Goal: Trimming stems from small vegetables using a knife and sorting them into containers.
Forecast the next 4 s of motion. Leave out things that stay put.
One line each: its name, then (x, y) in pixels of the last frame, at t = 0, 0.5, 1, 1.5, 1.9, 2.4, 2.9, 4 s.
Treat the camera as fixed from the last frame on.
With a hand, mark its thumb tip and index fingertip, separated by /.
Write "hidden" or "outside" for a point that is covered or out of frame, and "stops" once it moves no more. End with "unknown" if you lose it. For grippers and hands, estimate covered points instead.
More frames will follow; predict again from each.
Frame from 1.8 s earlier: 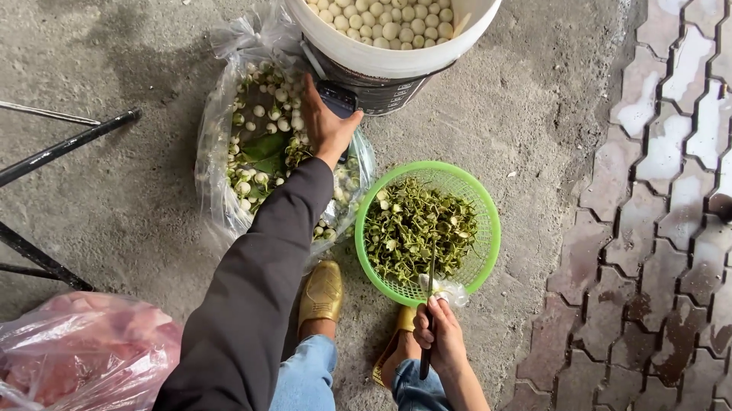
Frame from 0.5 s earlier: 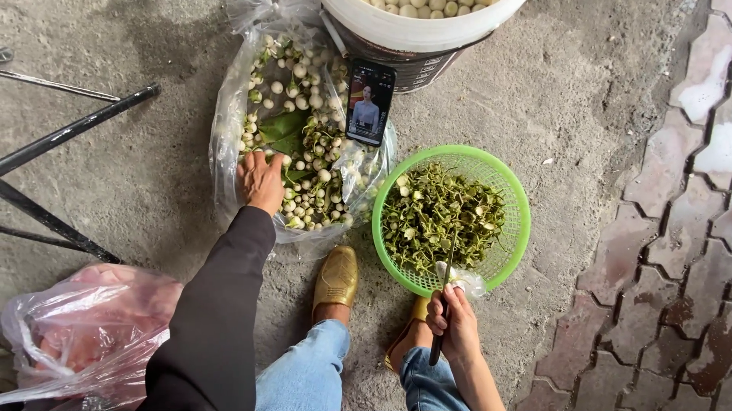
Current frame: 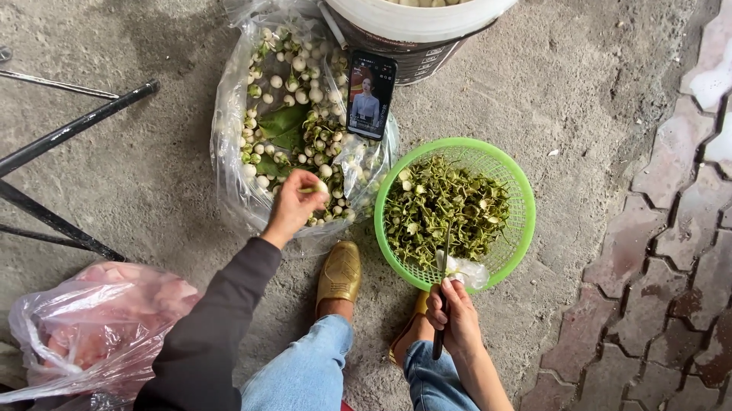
black-handled knife: (443, 285) (439, 294) (423, 297) (445, 287) (441, 289) (438, 291) (444, 284) (430, 292)
small white eggplant: (320, 188) (415, 254) (427, 280) (423, 267) (426, 269) (422, 275) hidden (405, 283)
small white eggplant: hidden hidden hidden hidden hidden hidden (296, 182) (432, 286)
left hand: (326, 196)/(318, 183) (414, 261)/(417, 246) (422, 286)/(428, 269) (426, 276)/(427, 259) (430, 275)/(430, 260) (417, 270)/(426, 261) (303, 184)/(297, 176) (435, 295)/(437, 280)
right hand: (444, 281)/(447, 291) (436, 297)/(431, 309) (424, 306)/(427, 290) (451, 286)/(443, 290) (446, 287)/(434, 285) (437, 291)/(432, 303) (446, 281)/(446, 294) (440, 302)/(434, 290)

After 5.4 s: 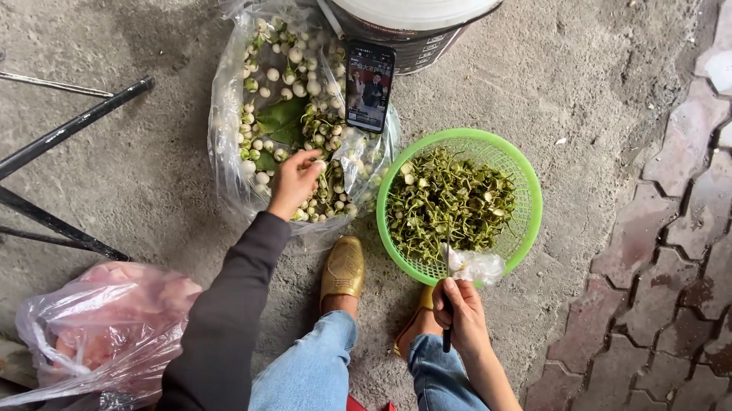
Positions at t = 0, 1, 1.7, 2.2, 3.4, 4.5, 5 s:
black-handled knife: (447, 285) (433, 296) (456, 284) (453, 280) (420, 295) (440, 296) (453, 287)
small white eggplant: hidden (414, 276) (380, 275) hidden hidden hidden hidden
small white eggplant: (319, 166) (438, 281) (405, 268) hidden (393, 263) (403, 270) (401, 269)
small white eggplant: hidden hidden hidden (316, 174) (418, 272) stops
left hand: (320, 167)/(321, 155) (433, 283)/(437, 274) (402, 252)/(412, 255) (317, 178)/(318, 168) (415, 281)/(419, 266) (425, 288)/(430, 273) (410, 280)/(426, 270)
right hand: (448, 280)/(443, 293) (444, 295)/(437, 293) (460, 278)/(458, 289) (454, 276)/(452, 280) (421, 304)/(426, 317) (447, 300)/(438, 301) (462, 278)/(455, 287)

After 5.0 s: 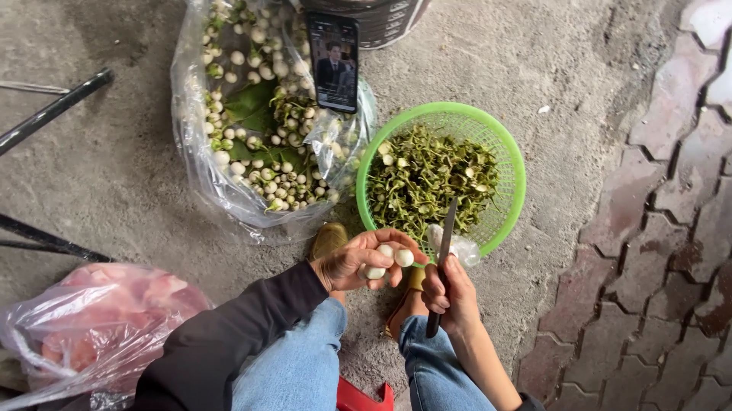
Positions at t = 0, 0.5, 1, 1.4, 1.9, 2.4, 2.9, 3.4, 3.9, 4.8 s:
black-handled knife: (440, 266) (440, 263) (433, 272) (409, 270) (419, 270) (420, 263) (445, 264) (427, 274) (445, 277) (440, 276)
small white eggplant: hidden hidden (305, 183) (388, 238) (397, 242) (405, 251) (427, 259) (425, 252) (422, 248) (422, 242)
left hand: (394, 262)/(411, 250) (298, 169)/(288, 166) (304, 189)/(307, 183) (381, 243)/(390, 231) (391, 247)/(396, 234) (406, 257)/(409, 247) (416, 265)/(429, 255) (418, 254)/(424, 250) (425, 263)/(425, 242) (416, 251)/(424, 239)
right hand: (449, 256)/(442, 266) (442, 255)/(430, 235) (425, 262)/(426, 271) (405, 276)/(399, 271) (419, 277)/(424, 266) (420, 273)/(421, 257) (451, 256)/(442, 284) (434, 281)/(425, 279) (447, 273)/(440, 278) (439, 279)/(430, 280)

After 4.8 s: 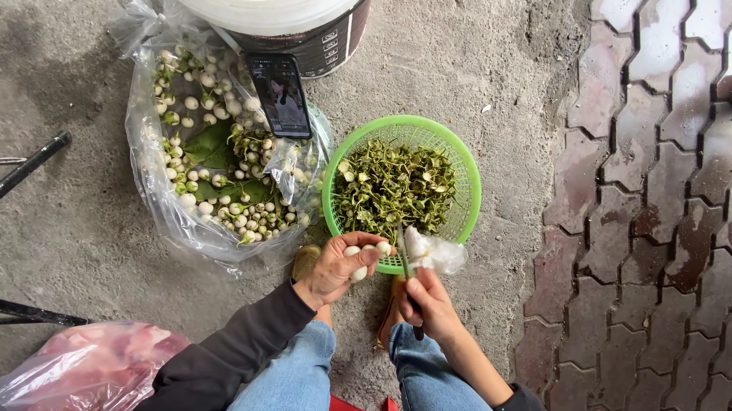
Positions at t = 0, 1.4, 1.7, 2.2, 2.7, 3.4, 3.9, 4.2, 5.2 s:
black-handled knife: (409, 277) (415, 262) (413, 261) (390, 279) (391, 279) (397, 281) (408, 270) stops
small white eggplant: hidden hidden (247, 203) (377, 260) (382, 264) (377, 254) hidden hidden hidden
left hand: (380, 258)/(386, 244) (235, 221)/(245, 207) (256, 210)/(251, 199) (371, 265)/(373, 252) (380, 270)/(385, 261) (374, 255)/(379, 243) (344, 262)/(347, 242) (256, 222)/(248, 216) (259, 210)/(259, 196)
right hand: (408, 280)/(402, 284) (418, 258)/(414, 259) (415, 259)/(414, 272) (386, 285)/(387, 286) (391, 285)/(388, 264) (401, 282)/(389, 265) (421, 239)/(412, 281) (416, 251)/(411, 268) (409, 266)/(401, 271)

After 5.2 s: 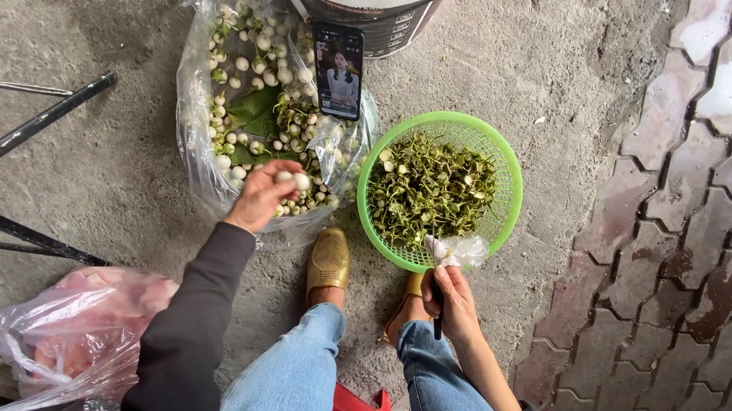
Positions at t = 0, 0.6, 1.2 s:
black-handled knife: (437, 275) (419, 280) (443, 276)
small white eggplant: (301, 182) (414, 252) (423, 260)
left hand: (295, 185)/(297, 171) (414, 258)/(419, 240) (419, 259)/(427, 250)
right hand: (438, 269)/(428, 272) (413, 279)/(412, 302) (449, 273)/(437, 254)

